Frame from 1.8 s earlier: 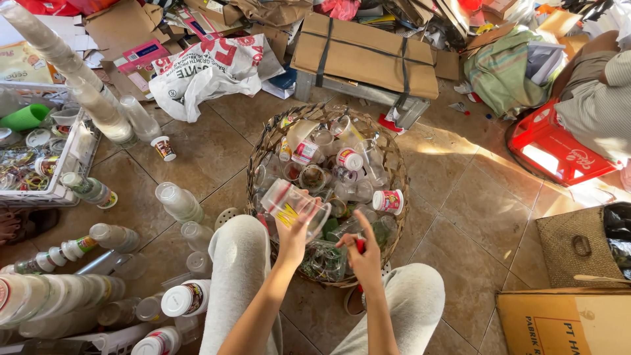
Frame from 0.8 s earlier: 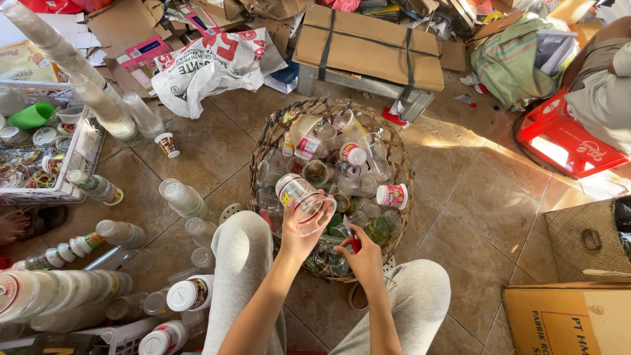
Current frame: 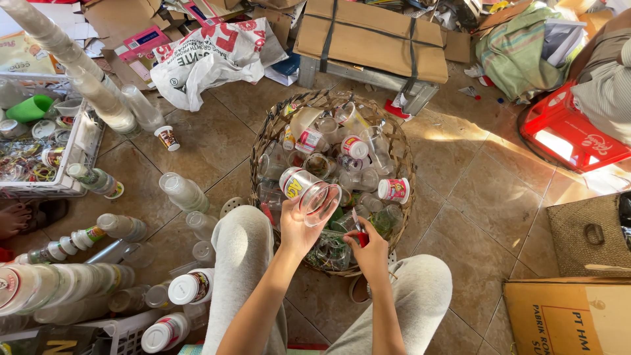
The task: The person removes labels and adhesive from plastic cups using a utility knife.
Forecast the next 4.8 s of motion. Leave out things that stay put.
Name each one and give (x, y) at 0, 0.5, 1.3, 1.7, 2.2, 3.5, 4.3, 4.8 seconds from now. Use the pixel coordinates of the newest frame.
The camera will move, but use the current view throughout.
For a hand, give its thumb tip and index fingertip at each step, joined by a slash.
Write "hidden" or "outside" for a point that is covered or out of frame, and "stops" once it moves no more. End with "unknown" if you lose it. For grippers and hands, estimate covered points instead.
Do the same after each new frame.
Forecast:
clear plastic cup with yellow label: (310, 193) (314, 196) (332, 212) (300, 193) (287, 196) (267, 199) (313, 227) hidden
red utility knife: (361, 235) (366, 237) (374, 238) (367, 231) (350, 261) (373, 250) (375, 244) (375, 249)
clear rectangular tub of label scraps: (329, 249) (329, 249) (329, 249) (329, 249) (329, 249) (334, 209) (316, 219) (304, 226)
left hand: (296, 196)/(322, 185) (298, 194)/(324, 191) (323, 202)/(343, 208) (293, 191)/(301, 187) (283, 195)/(285, 188) (257, 194)/(269, 190) (302, 211)/(305, 211) (300, 206)/(325, 203)
right hand: (346, 237)/(356, 218) (352, 227)/(355, 238) (359, 225)/(361, 223) (358, 225)/(359, 224) (344, 247)/(351, 247) (366, 228)/(363, 225) (366, 214)/(360, 209) (362, 223)/(360, 211)

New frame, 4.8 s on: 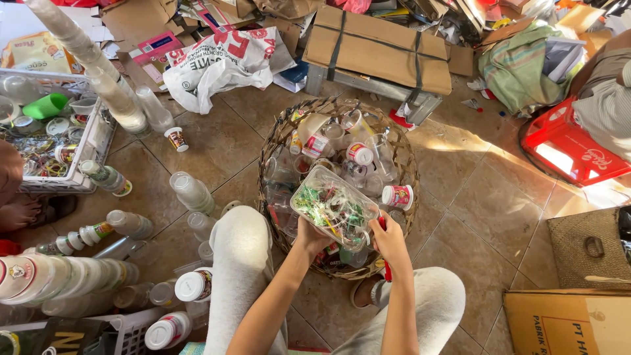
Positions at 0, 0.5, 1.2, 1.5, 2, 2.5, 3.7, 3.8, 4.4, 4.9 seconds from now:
red utility knife: (385, 247) (394, 245) (392, 250) (387, 244) (382, 227) (382, 226) (350, 214) (350, 212) (365, 203) (375, 190)
right hand: (372, 220)/(370, 209) (394, 216)/(391, 214) (373, 256)/(373, 249) (369, 250)/(368, 240) (363, 235)/(364, 227) (360, 234)/(361, 225) (335, 221)/(336, 211) (336, 220)/(336, 209) (348, 212)/(352, 199) (358, 194)/(369, 180)

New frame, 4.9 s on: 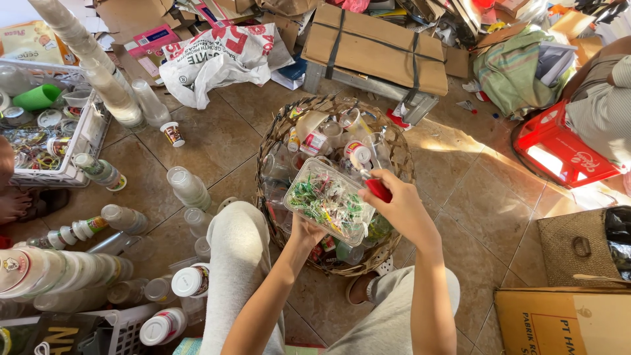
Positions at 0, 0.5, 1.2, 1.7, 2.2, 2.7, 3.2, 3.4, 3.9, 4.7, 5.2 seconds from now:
clear plastic cup with yellow label: hidden hidden (318, 223) (320, 213) (279, 193) (267, 194) (269, 196) (270, 195) (273, 195) (277, 196) (303, 200)
red utility knife: (377, 187) (370, 204) (350, 191) (386, 172) (379, 194) (337, 235) (332, 245) (331, 246) (333, 242) (336, 236) (342, 223)
clear rectangular tub of label scraps: (330, 201) (331, 201) (330, 197) (362, 190) (359, 201) (328, 235) (322, 246) (319, 245) (319, 243) (321, 245) (329, 247)
left hand: (299, 199)/(321, 202) (298, 197)/(324, 196) (303, 199)/(323, 196) (305, 194)/(323, 193) (256, 181)/(273, 179) (244, 183)/(258, 184) (247, 185)/(261, 186) (249, 184)/(262, 187) (252, 184)/(264, 191) (257, 185)/(271, 193) (282, 188)/(290, 189)
right hand: (361, 191)/(371, 177) (337, 225)/(361, 199) (332, 232)/(348, 170) (367, 214)/(383, 159) (360, 228)/(376, 180) (333, 261)/(336, 222) (328, 271)/(331, 238) (326, 270)/(329, 239) (324, 269)/(327, 236) (328, 265)/(332, 221) (327, 236)/(336, 219)

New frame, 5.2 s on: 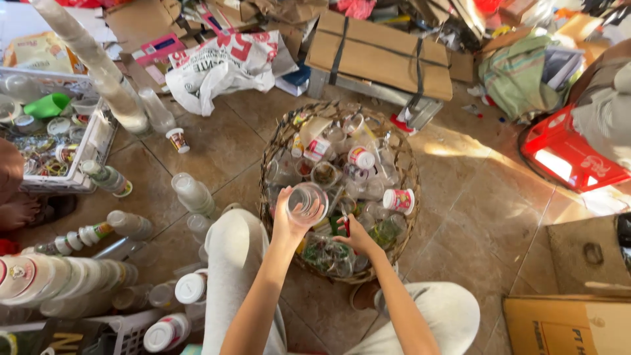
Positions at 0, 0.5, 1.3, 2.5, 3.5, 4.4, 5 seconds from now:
clear plastic cup with yellow label: (307, 203) (316, 200) (326, 201) (319, 196) (331, 206) stops
red utility knife: (347, 227) (355, 223) (363, 230) (360, 236) (366, 235) stops
left hand: (286, 191)/(294, 193) (296, 185)/(300, 188) (317, 194)/(314, 187) (304, 189)/(334, 188) (316, 191)/(335, 196) stops
right hand: (332, 240)/(341, 222) (346, 226)/(357, 224) (365, 227)/(360, 232) (344, 228)/(360, 236) (349, 227)/(366, 235) (348, 228)/(366, 235) (352, 234)/(366, 233)

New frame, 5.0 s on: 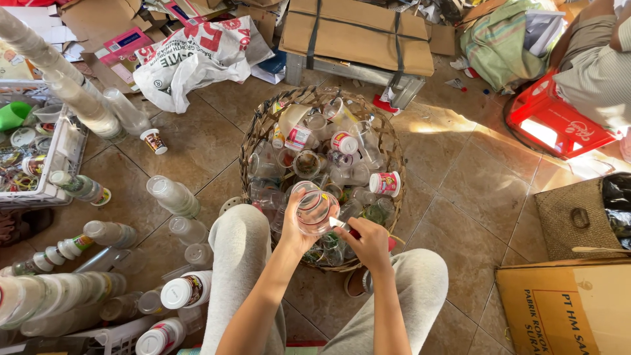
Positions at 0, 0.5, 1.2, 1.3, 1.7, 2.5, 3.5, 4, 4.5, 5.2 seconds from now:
clear plastic cup with yellow label: (315, 208) (316, 209) (317, 212) (317, 208) (313, 200) (313, 199) (301, 206) (304, 211) (304, 211) (298, 209)
red utility knife: (353, 233) (354, 233) (359, 232) (359, 231) (353, 229) (360, 229) (330, 234) (341, 226) (344, 223) (345, 234)
left hand: (298, 190)/(319, 194) (301, 190)/(323, 197) (300, 193)/(322, 199) (293, 193)/(322, 196) (291, 192)/(324, 189) (329, 210)/(306, 182) (315, 209)/(308, 198) (323, 214)/(312, 200) (324, 217)/(311, 198) (319, 212)/(305, 193)
right hand: (335, 231)/(350, 229) (335, 230)/(353, 232) (342, 228)/(358, 232) (343, 227)/(362, 232) (347, 221)/(348, 229) (345, 228)/(359, 211) (323, 237)/(322, 223) (342, 229)/(339, 213) (341, 227)/(338, 215) (342, 233)/(337, 220)

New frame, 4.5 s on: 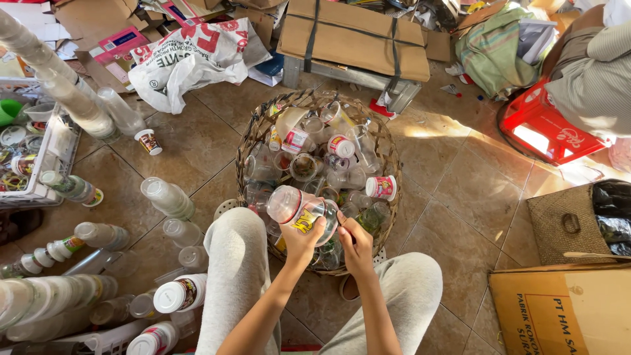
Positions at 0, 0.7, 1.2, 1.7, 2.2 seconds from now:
clear plastic cup with yellow label: (303, 213) (297, 211) (306, 213) (309, 215) (316, 219)
red utility knife: (343, 225) (343, 236) (348, 236) (350, 241) (353, 248)
left hand: (323, 218)/(311, 200) (319, 213)/(305, 195) (328, 218)/(312, 197) (333, 222)/(315, 198) (337, 230)/(322, 200)
right hand: (340, 229)/(337, 217) (340, 235)/(336, 222) (347, 233)/(342, 220) (352, 235)/(345, 222) (358, 224)/(353, 208)

